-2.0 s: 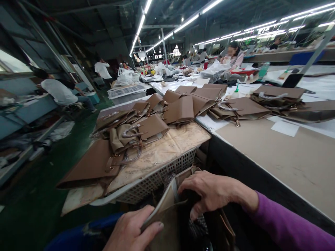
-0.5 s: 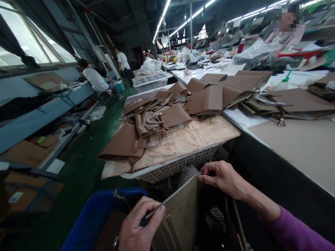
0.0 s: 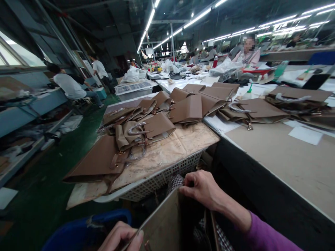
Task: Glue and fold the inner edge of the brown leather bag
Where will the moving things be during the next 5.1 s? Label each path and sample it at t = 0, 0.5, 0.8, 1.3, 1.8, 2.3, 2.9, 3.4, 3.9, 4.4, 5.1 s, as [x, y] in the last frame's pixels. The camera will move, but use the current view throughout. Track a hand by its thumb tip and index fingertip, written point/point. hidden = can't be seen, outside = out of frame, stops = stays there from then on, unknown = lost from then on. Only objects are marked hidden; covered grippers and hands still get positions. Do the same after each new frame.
brown leather bag with olive lining: [178, 224] [177, 229] [184, 226] [183, 220] [184, 215] [188, 215] [193, 216] [198, 217] [194, 224] [206, 221] [205, 218]
right hand: [181, 188]/[186, 191] [181, 188]/[186, 192] [183, 189]/[188, 194] [182, 189]/[187, 193] [185, 191]/[188, 192] [189, 189]/[192, 184] unknown

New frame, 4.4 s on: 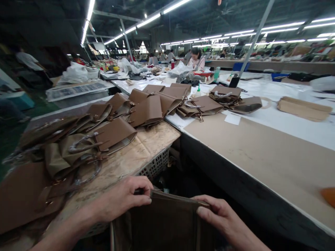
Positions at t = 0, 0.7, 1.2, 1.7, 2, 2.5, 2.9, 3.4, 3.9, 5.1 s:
brown leather bag with olive lining: [162, 224] [164, 221] [170, 221] [168, 221] [160, 224] [146, 228] [141, 232] [138, 232] [143, 230] [145, 234]
left hand: [151, 200]/[146, 202] [153, 193]/[149, 197] [152, 193]/[149, 195] [155, 195]/[156, 200] [153, 197]/[155, 202] [131, 210]/[138, 204] [123, 217]/[130, 208] [123, 209]/[124, 210] [123, 207]/[124, 212] [128, 207]/[127, 203]
right hand: [197, 210]/[187, 204] [198, 202]/[189, 200] [199, 204]/[189, 201] [190, 198]/[192, 207] [169, 197]/[173, 201] [162, 199]/[163, 207] [161, 199]/[163, 209] [159, 198]/[163, 208] [160, 198]/[164, 207] [144, 203]/[145, 208]

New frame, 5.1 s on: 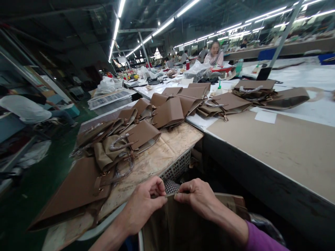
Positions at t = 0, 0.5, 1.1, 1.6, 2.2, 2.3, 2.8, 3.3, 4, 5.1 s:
brown leather bag with olive lining: [183, 226] [181, 227] [181, 226] [176, 224] [184, 223] [184, 224] [183, 234] [183, 230] [183, 228] [213, 199]
left hand: [166, 199]/[165, 195] [169, 199]/[173, 203] [168, 198]/[172, 202] [152, 200]/[158, 206] [156, 197]/[158, 204] [159, 198]/[160, 204] [162, 205]/[162, 213] [163, 198]/[164, 209] [160, 198]/[162, 200] [156, 196]/[159, 197]
right hand: [178, 197]/[179, 202] [179, 197]/[177, 201] [177, 198]/[174, 201] [179, 195]/[177, 202] [182, 193]/[177, 200] [180, 194]/[175, 200] [172, 204]/[175, 209] [170, 202]/[173, 205] [171, 196]/[175, 201] [170, 199]/[170, 198]

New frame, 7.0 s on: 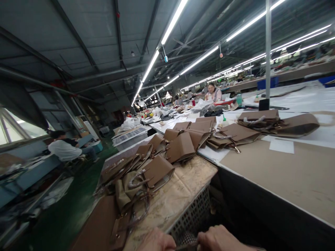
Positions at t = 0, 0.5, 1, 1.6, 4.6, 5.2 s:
brown leather bag with olive lining: [188, 247] outside outside outside hidden hidden
left hand: outside outside [172, 247]/outside outside unknown
right hand: [202, 246]/[206, 250] outside outside outside outside outside

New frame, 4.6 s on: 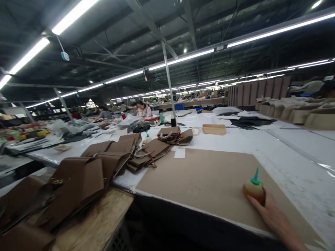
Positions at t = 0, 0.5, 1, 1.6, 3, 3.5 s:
glue squeeze bottle with green nozzle: [254, 191] [243, 207] [220, 243] outside outside outside
right hand: [249, 195]/[259, 188] [247, 204]/[237, 195] [227, 231]/[212, 226] outside/[214, 239] outside outside

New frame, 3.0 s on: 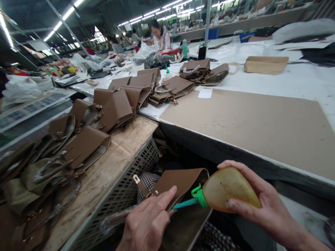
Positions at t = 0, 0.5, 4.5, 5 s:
brown leather bag with olive lining: [181, 208] [181, 208] [126, 219] [121, 223]
glue squeeze bottle with green nozzle: [228, 190] [224, 192] [306, 137] [306, 137]
left hand: [165, 216]/[170, 219] [165, 212]/[172, 205] unknown
right hand: [224, 199]/[221, 168] [220, 195]/[217, 170] [167, 211]/[162, 201] [169, 217]/[164, 212]

